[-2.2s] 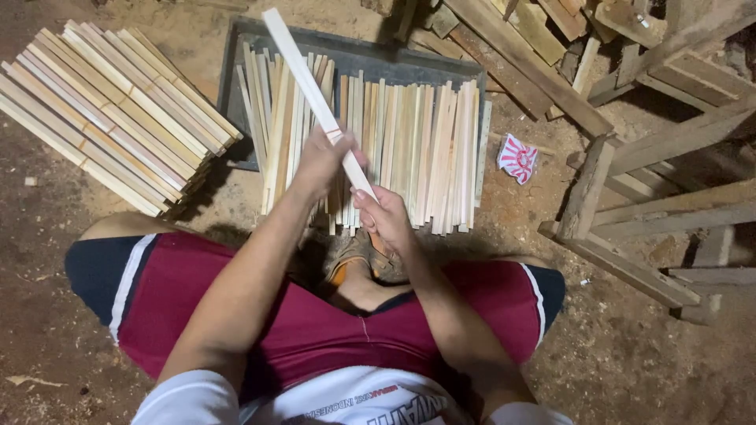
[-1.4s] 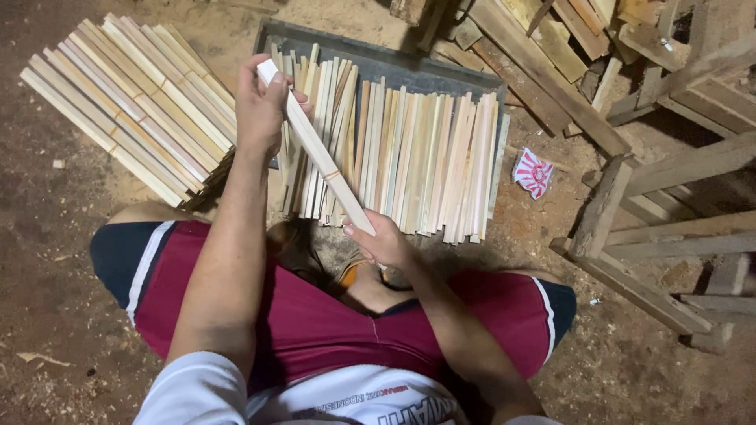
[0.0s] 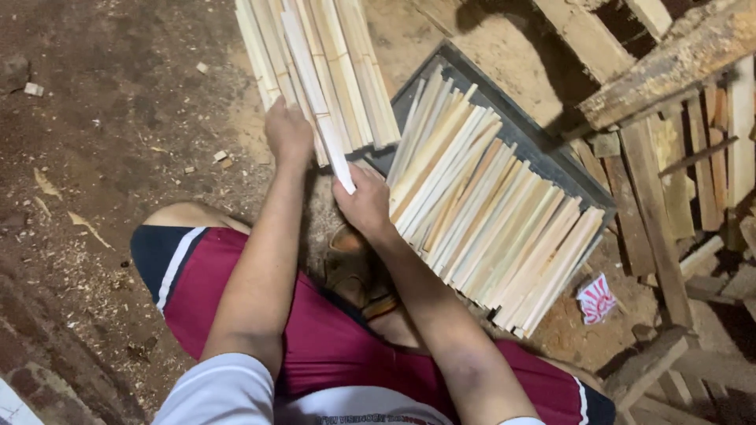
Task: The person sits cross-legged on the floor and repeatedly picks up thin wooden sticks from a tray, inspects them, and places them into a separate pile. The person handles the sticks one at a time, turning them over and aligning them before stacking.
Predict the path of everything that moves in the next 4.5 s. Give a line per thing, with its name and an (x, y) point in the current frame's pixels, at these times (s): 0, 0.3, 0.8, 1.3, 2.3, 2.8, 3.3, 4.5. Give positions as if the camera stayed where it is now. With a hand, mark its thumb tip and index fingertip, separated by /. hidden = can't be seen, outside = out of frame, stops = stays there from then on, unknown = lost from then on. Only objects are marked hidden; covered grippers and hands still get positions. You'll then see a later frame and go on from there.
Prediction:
bundle of whitish wooden sticks: (317, 100) (282, 67) (272, 53) (272, 56) (279, 77) stops
left hand: (293, 106)/(282, 98) (279, 93)/(272, 93) (294, 104)/(275, 85) (308, 89)/(289, 68) (488, 257)/(486, 258) (448, 191)/(446, 188) (414, 201)/(403, 188) (450, 227)/(449, 230)
right hand: (334, 178)/(341, 165) (300, 146)/(308, 139) (289, 138)/(297, 124) (344, 150)/(357, 133) (483, 276)/(492, 277) (464, 258)/(464, 257) (418, 225)/(423, 219) (460, 231)/(449, 228)

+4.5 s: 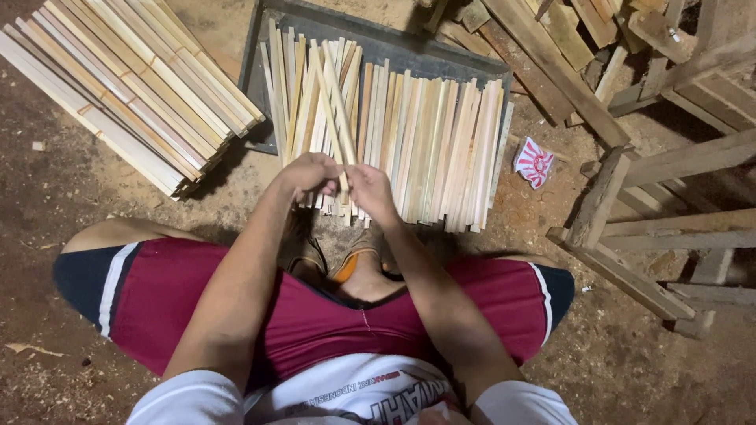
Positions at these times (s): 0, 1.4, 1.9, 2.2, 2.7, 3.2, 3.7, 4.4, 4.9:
bundle of pale yellow wooden sticks: (335, 124) (319, 125) (281, 121) (261, 125) (269, 121) (324, 135) (329, 137) (284, 122) (285, 122)
left hand: (336, 171)/(341, 174) (327, 112)/(309, 110) (283, 99)/(297, 111) (254, 105)/(267, 109) (256, 102)/(276, 108) (311, 115)/(330, 119) (320, 121)/(338, 119) (284, 102)/(293, 111) (286, 101)/(295, 110)
right hand: (350, 169)/(343, 171) (343, 207)/(344, 188) (340, 186)/(340, 184) (329, 163)/(330, 161) (330, 161)/(331, 162) (344, 192)/(346, 184) (342, 198)/(344, 185) (357, 174)/(357, 170) (332, 152)/(338, 154)

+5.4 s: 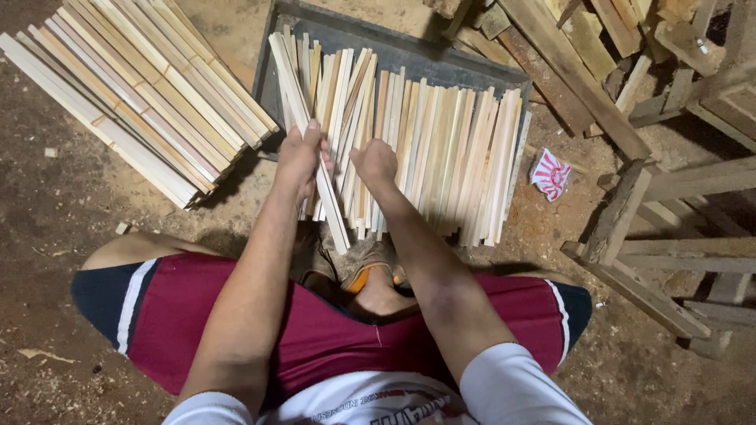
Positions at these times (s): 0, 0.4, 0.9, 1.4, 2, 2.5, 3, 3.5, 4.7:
bundle of pale yellow wooden sticks: (308, 144) (333, 144) (392, 157) (402, 154) (360, 133) (380, 129) (373, 146) (393, 130) (445, 183)
left hand: (314, 120)/(321, 133) (333, 118)/(345, 131) (394, 137)/(398, 145) (404, 132)/(408, 138) (362, 111)/(367, 114) (375, 111)/(391, 116) (355, 93)/(378, 96) (389, 93)/(405, 107) (470, 155)/(462, 170)
right hand: (358, 151)/(361, 162) (386, 174)/(385, 168) (399, 185)/(402, 179) (396, 213)/(412, 186) (490, 195)/(459, 176) (387, 217)/(388, 211) (410, 219)/(395, 223) (401, 226)/(393, 223) (509, 204)/(508, 203)

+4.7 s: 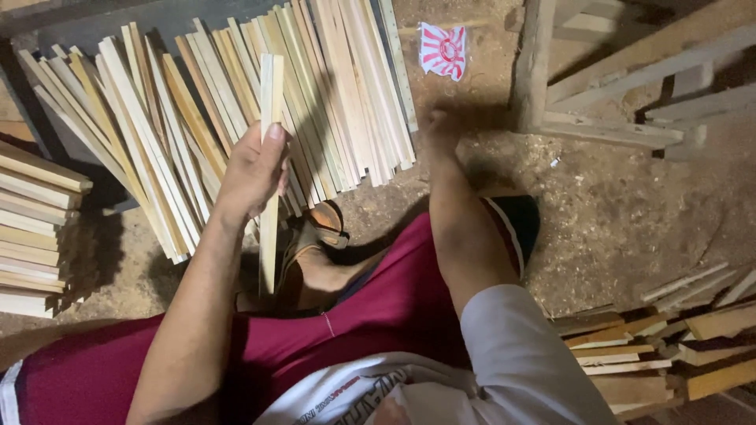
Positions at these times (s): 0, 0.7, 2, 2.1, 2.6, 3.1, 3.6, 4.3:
bundle of pale yellow wooden sticks: (270, 171) (277, 181) (264, 203) (270, 208) (229, 209) (252, 216) (246, 218) (217, 191)
thin orange rubber band: hidden hidden hidden (321, 127) (242, 221) (309, 162) (262, 209) (191, 166)
left hand: (275, 125)/(287, 142) (285, 134)/(294, 153) (282, 182)/(293, 204) (289, 193)/(293, 213) (212, 144)/(235, 157) (280, 209)/(280, 184) (295, 204)/(285, 170) (146, 153)/(137, 119)
right hand: (419, 112)/(421, 109) (431, 119)/(449, 118) (323, 100)/(321, 129) (334, 86)/(306, 100) (256, 252)/(254, 251) (352, 106)/(329, 132) (269, 201)/(264, 202) (258, 235)/(265, 238)

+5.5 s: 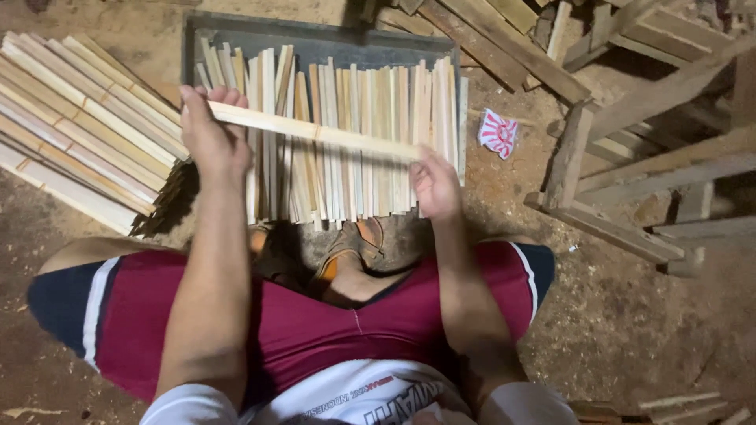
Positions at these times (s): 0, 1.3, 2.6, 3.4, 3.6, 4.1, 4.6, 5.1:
bundle of pale yellow wooden sticks: (314, 132) (406, 143) (283, 147) (305, 125) (297, 120) (286, 130) (391, 140) (326, 161)
thin orange rubber band: (317, 133) (406, 143) (292, 151) (310, 129) (305, 130) (292, 132) (289, 138) (286, 144)
left hand: (181, 88)/(203, 92) (377, 181)/(379, 182) (209, 78)/(166, 58) (317, 124)/(320, 131) (301, 112)/(309, 118) (184, 85)/(140, 80) (358, 154)/(359, 151) (310, 106)/(311, 105)
right hand: (422, 150)/(416, 146) (385, 162)/(380, 157) (356, 198)/(351, 213) (355, 185)/(350, 192) (337, 204)/(348, 183) (383, 172)/(389, 159) (377, 147)/(369, 138) (330, 188)/(321, 189)

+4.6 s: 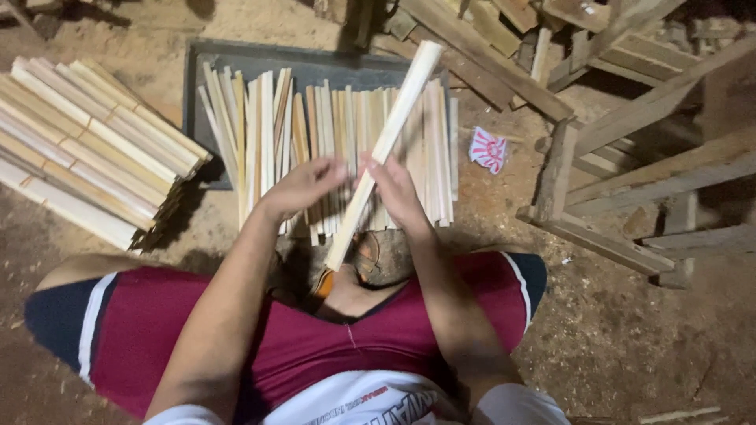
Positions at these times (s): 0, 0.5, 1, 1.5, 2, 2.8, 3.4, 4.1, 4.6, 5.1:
bundle of pale yellow wooden sticks: (380, 155) (318, 176) (262, 157) (248, 157) (113, 174) (48, 171) (36, 176) (43, 176) stops
thin orange rubber band: (283, 155) (280, 161) (277, 167) (204, 173) (128, 180) (49, 172) (34, 174) (43, 176) stops
left hand: (348, 168)/(350, 165) (302, 124)/(303, 123) (213, 116)/(218, 122) (251, 154)/(249, 156) (112, 196)/(57, 210) (75, 206)/(63, 210) (87, 175)/(61, 167) (272, 178)/(270, 178) (252, 178)/(251, 176) (263, 193)/(253, 190)
right hand: (367, 161)/(359, 153) (323, 201)/(314, 203) (372, 181)/(347, 185) (290, 224)/(291, 209) (176, 225)/(178, 214) (97, 214)/(99, 200) (151, 187)/(155, 169) (278, 184)/(281, 179) (279, 188)/(285, 188) (279, 209)/(282, 207)

